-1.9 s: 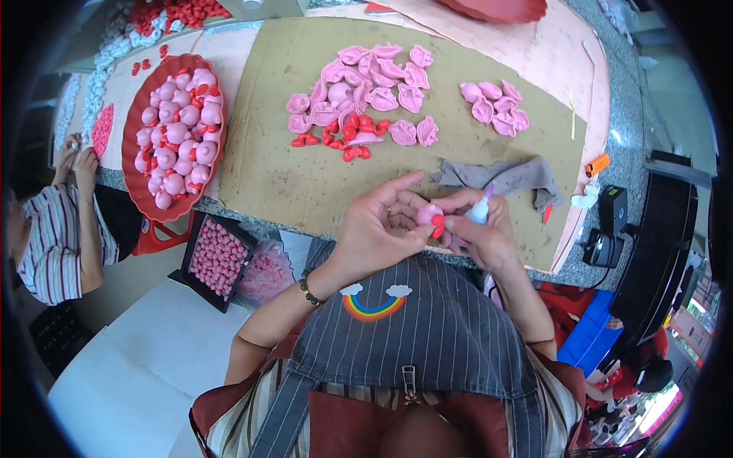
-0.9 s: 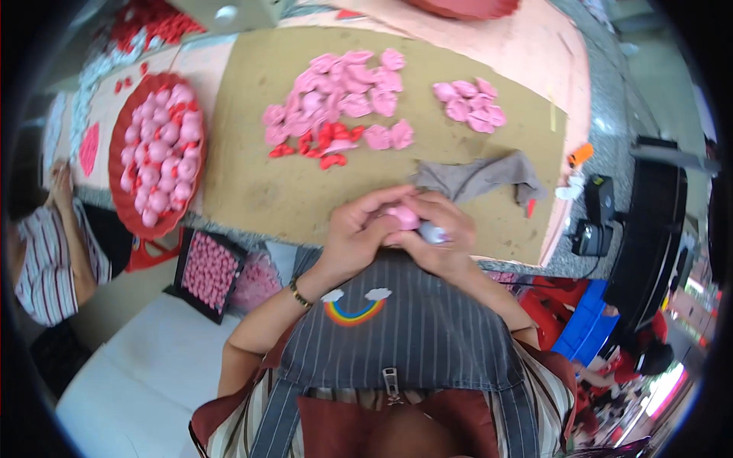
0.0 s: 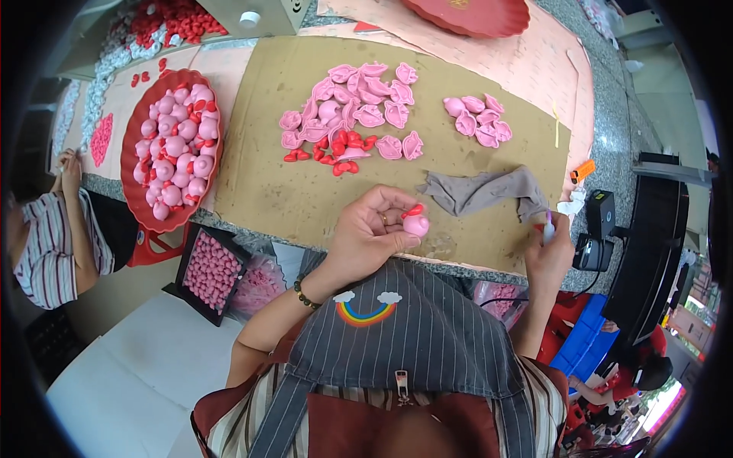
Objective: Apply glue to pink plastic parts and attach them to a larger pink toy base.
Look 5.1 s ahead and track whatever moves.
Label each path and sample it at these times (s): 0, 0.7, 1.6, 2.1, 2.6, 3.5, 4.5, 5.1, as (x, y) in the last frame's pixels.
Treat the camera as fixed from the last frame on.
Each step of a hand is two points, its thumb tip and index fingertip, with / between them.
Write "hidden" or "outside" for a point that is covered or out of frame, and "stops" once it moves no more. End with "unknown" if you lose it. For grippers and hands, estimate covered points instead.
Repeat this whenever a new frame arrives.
glue bottle with purple nozzle: (549, 230) (454, 213) (461, 219) (436, 194) (434, 166) (436, 208) (437, 202) (459, 193)
round pink toy with red feet: (416, 223) (417, 224) (398, 209) (397, 197) (401, 203) (394, 204) (392, 206) (384, 212)
small triangular sandpaper piece: (538, 228) hidden (415, 222) (410, 195) (405, 170) (398, 211) (400, 205) (415, 188)
left hand: (416, 236)/(417, 207) (416, 236)/(424, 203) (390, 199)/(410, 192) (386, 172)/(405, 189) (385, 179)/(399, 189) (381, 181)/(391, 185) (380, 188)/(389, 176) (369, 199)/(383, 177)
right hand: (542, 226)/(550, 220) (432, 202)/(432, 199) (423, 213)/(429, 208) (415, 174)/(415, 177) (413, 162)/(415, 162) (405, 190)/(406, 193) (403, 192)/(408, 193) (425, 180)/(430, 179)

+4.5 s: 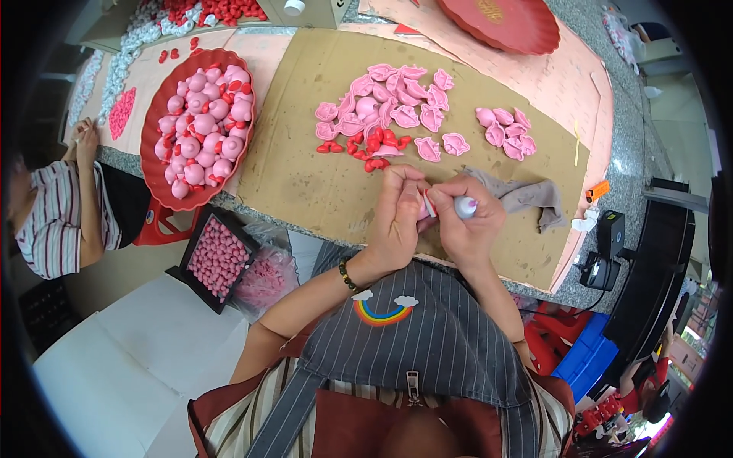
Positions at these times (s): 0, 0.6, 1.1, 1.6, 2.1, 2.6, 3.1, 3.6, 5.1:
glue bottle with purple nozzle: (465, 207) (486, 201) (448, 233) (496, 214) (498, 211) (471, 210) (472, 191) (466, 202) (506, 190)
round pink toy with red feet: (421, 207) (414, 211) (415, 206) (425, 188) (432, 195) (434, 188) (431, 186) (431, 183) (438, 187)
small triangular sandpaper piece: (429, 206) (445, 192) (417, 227) (462, 202) (459, 208) (438, 202) (440, 189) (436, 197) (469, 181)
left hand: (412, 188)/(420, 177) (402, 197)/(416, 178) (405, 193)/(414, 187) (430, 191)/(423, 169) (444, 211)/(444, 171) (426, 184)/(445, 162) (431, 189)/(439, 160) (429, 186)/(439, 160) (436, 196)/(444, 162)
right hand: (433, 194)/(438, 196) (454, 185)/(459, 184) (425, 210)/(428, 212) (461, 203)/(469, 197) (466, 201)/(471, 194) (442, 188)/(445, 185) (449, 173)/(451, 174) (445, 181)/(446, 183) (478, 172)/(480, 175)

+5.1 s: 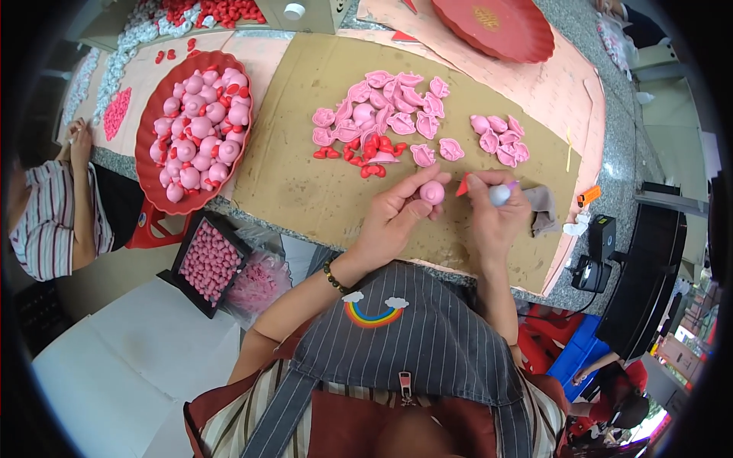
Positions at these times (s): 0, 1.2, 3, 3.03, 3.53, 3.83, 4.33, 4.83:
glue bottle with purple nozzle: (499, 195) (528, 205) (465, 218) (465, 219) (470, 217) (466, 220) (469, 225) (472, 219)
round pink toy with red feet: (432, 192) (198, 152) hidden hidden hidden hidden hidden hidden
small triangular sandpaper piece: (463, 187) (496, 175) stops
gray cloth: (539, 208) (554, 206) (538, 208) stops
pink plastic half shell: (323, 136) (323, 136) (408, 197) (408, 198) (415, 210) (417, 211) (425, 215) (428, 207)
red plastic feet piece: (372, 171) (372, 171) (424, 196) (425, 197) (438, 207) (433, 207) (436, 213) (443, 210)
left hand: (431, 201)/(438, 168) (212, 139)/(210, 131) (407, 200)/(409, 178) (408, 202)/(409, 179) (416, 211)/(418, 195) (417, 217)/(424, 198) (424, 226)/(430, 208) (426, 218)/(433, 198)
right hand: (472, 177)/(473, 180) (515, 188)/(524, 177) (425, 208)/(435, 204) (425, 210)/(435, 206) (433, 217)/(438, 192) (430, 215)/(435, 193) (433, 222)/(437, 200) (434, 216)/(443, 202)

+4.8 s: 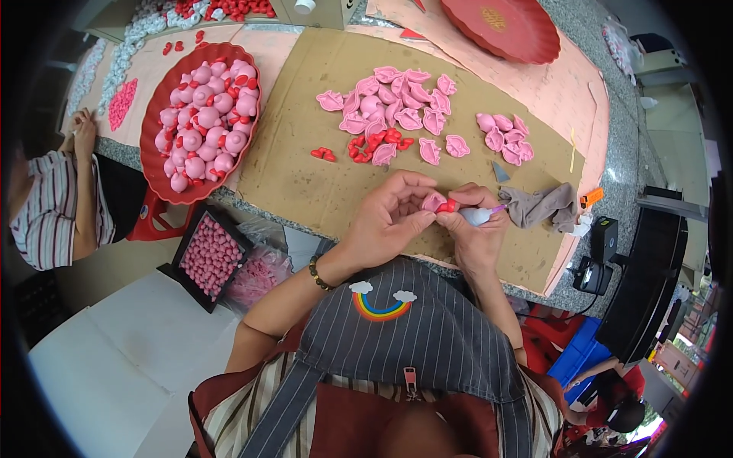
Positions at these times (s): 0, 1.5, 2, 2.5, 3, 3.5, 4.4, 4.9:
glue bottle with purple nozzle: (476, 215) (473, 230) (489, 215) (497, 240) (483, 238) (481, 240) (484, 236) (484, 232)
red plastic feet piece: (448, 206) (421, 213) (413, 201) (417, 205) (417, 205) (417, 206) (417, 205) (409, 199)
left hand: (431, 214)/(438, 194) (425, 224)/(433, 209) (414, 211)/(426, 180) (418, 215)/(428, 192) (419, 216)/(428, 192) (420, 218)/(430, 193) (423, 221)/(432, 191) (417, 214)/(421, 180)
right hand: (439, 212)/(448, 198) (438, 230)/(441, 208) (470, 227)/(471, 205) (476, 253)/(496, 219) (462, 246)/(484, 221) (458, 248)/(483, 224) (462, 242)/(486, 219) (464, 239)/(486, 216)

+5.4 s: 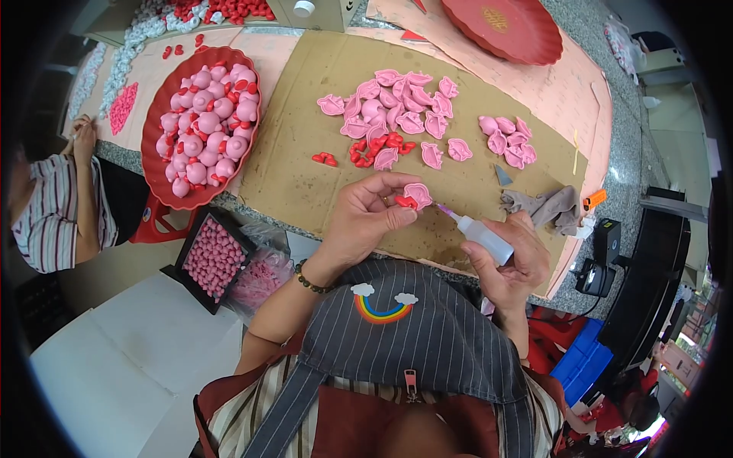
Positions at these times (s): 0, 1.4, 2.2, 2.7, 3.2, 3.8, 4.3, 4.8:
glue bottle with purple nozzle: (484, 238) (487, 238) (484, 245) (480, 247) (485, 245) (522, 224) (516, 173) (490, 215)
pink plastic half shell: (417, 195) (414, 193) (418, 198) (423, 204) (423, 207) (420, 206) (418, 201) (438, 192)
red plastic feet piece: (405, 202) (401, 198) (404, 205) (412, 210) (412, 214) (409, 211) (406, 207) (427, 199)
pink plastic half shell: hidden hidden hidden hidden hidden hidden (508, 156) (465, 193)
left hand: (412, 213)/(416, 179) (401, 205)/(412, 175) (403, 212)/(416, 182) (410, 220)/(421, 188) (412, 224)/(423, 191) (410, 223)/(419, 186) (406, 215)/(416, 184) (431, 208)/(438, 173)
right hand: (464, 244)/(486, 223) (467, 245)/(488, 223) (464, 254)/(482, 229) (459, 257)/(480, 230) (464, 253)/(484, 227) (500, 235)/(512, 212) (503, 156)/(508, 145) (481, 204)/(480, 198)

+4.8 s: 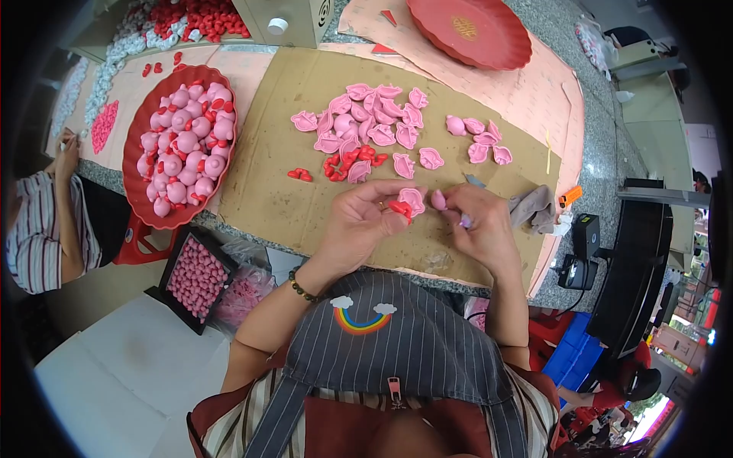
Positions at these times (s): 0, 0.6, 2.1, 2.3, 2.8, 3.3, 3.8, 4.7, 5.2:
glue bottle with purple nozzle: (465, 220) (458, 230) (461, 258) (460, 258) (458, 257) (444, 263) (439, 263) (440, 260) (430, 255)
pink plastic half shell: (411, 202) (407, 210) (420, 221) (419, 221) (419, 226) (408, 239) (404, 243) (405, 240) (397, 235)
red plastic feet piece: (401, 208) (398, 214) (413, 223) (414, 224) (419, 236) (414, 247) (413, 247) (414, 243) (406, 235)
pink plastic half shell: (439, 200) (422, 202) (429, 225) (429, 224) (427, 228) (418, 237) (415, 241) (416, 237) (406, 242)
left hand: (405, 217)/(410, 183) (399, 220)/(406, 192) (415, 234)/(421, 206) (415, 235)/(422, 207) (420, 248)/(423, 213) (409, 248)/(416, 229) (406, 245)/(411, 230) (408, 242)/(412, 227) (399, 238)/(408, 219)
right hand: (455, 211)/(454, 205) (428, 215)/(431, 206) (434, 234)/(438, 224) (433, 234)/(439, 224) (425, 238)/(434, 220) (417, 253)/(427, 233) (409, 250)/(421, 232) (402, 249)/(420, 232) (392, 252)/(416, 238)

